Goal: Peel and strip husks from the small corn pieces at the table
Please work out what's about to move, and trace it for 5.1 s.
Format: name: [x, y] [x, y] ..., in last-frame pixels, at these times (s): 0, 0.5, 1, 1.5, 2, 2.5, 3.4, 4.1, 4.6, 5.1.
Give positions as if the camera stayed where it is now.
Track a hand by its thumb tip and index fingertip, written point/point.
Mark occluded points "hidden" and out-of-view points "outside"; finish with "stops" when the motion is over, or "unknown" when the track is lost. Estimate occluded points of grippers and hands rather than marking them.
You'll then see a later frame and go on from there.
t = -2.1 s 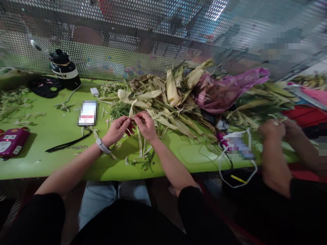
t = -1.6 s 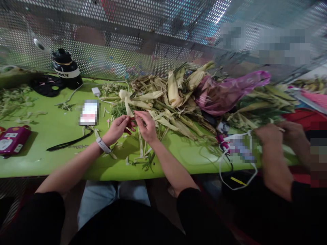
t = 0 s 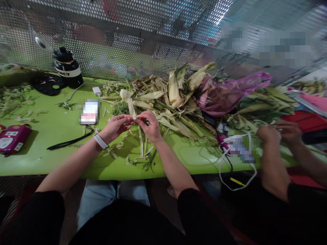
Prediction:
left hand: [131, 119]/[131, 118] [133, 121]/[133, 120] [135, 121]/[135, 121] [133, 120]/[133, 120] [138, 122]/[138, 123] [137, 123]/[135, 124] [133, 119]/[132, 121] [131, 119]/[132, 122] [133, 120]/[134, 124] [134, 123]/[133, 125]

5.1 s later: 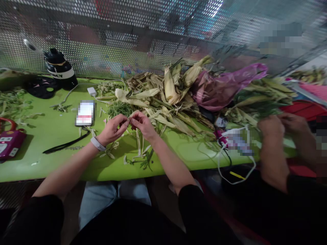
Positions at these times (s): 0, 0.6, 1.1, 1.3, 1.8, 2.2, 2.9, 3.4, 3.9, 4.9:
pale corn husk strip: [131, 116] [132, 114] [125, 108] [125, 107] [120, 104] [121, 105] [130, 111] [127, 109] [124, 117] [131, 120]
small black-handled scissors: hidden hidden [138, 122] [140, 122] [145, 120] [147, 123] [138, 124] [138, 125] [144, 123] hidden
left hand: [128, 123]/[128, 125] [128, 117]/[127, 118] [123, 111]/[122, 113] [122, 111]/[121, 113] [117, 108]/[117, 110] [118, 109]/[118, 111] [126, 115]/[124, 117] [125, 114]/[124, 116] [124, 113]/[122, 115] [131, 120]/[130, 121]
right hand: [130, 119]/[133, 119] [132, 117]/[134, 119] [143, 127]/[144, 121] [143, 127]/[145, 124] [147, 124]/[150, 123] [145, 130]/[146, 127] [135, 131]/[139, 129] [135, 131]/[139, 129] [143, 128]/[147, 125] [131, 122]/[133, 123]

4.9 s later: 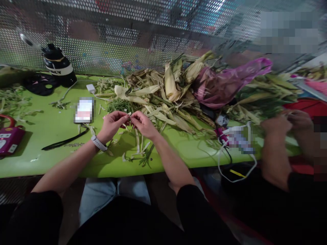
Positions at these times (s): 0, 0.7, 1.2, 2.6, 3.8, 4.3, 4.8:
pale corn husk strip: [129, 116] [130, 120] [130, 126] hidden hidden hidden hidden
small knotted bundle of husk strips: [109, 147] [109, 147] [109, 147] [123, 122] stops
left hand: [130, 117]/[128, 118] [131, 122]/[128, 120] [107, 154]/[108, 146] [120, 126]/[123, 122] stops
right hand: [129, 119]/[131, 120] [128, 121]/[132, 122] [129, 124]/[131, 125] [128, 127]/[128, 127] [124, 128]/[126, 128] [122, 127]/[125, 127] [121, 126]/[125, 125]

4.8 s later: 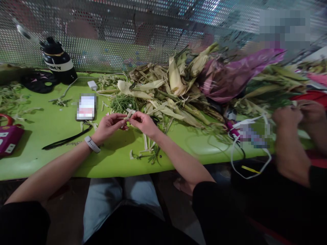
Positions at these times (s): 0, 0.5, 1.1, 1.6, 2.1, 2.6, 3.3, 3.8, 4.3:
small knotted bundle of husk strips: [129, 116] [128, 117] [127, 119] [126, 117] [125, 117] [126, 115] [126, 116] [120, 114] [126, 115]
left hand: [127, 123]/[128, 117] [128, 123]/[125, 112] [127, 123]/[126, 125] [128, 123]/[127, 124] [127, 122]/[126, 125] [125, 121]/[126, 122] [125, 122]/[126, 123] [121, 119]/[121, 119] [124, 120]/[124, 123]
right hand: [127, 120]/[131, 120] [129, 120]/[130, 122] [129, 125]/[125, 126] [129, 125]/[126, 123] [129, 127]/[122, 125] [130, 127]/[124, 123] [126, 128]/[123, 128] [124, 133]/[118, 130] [127, 123]/[126, 120]

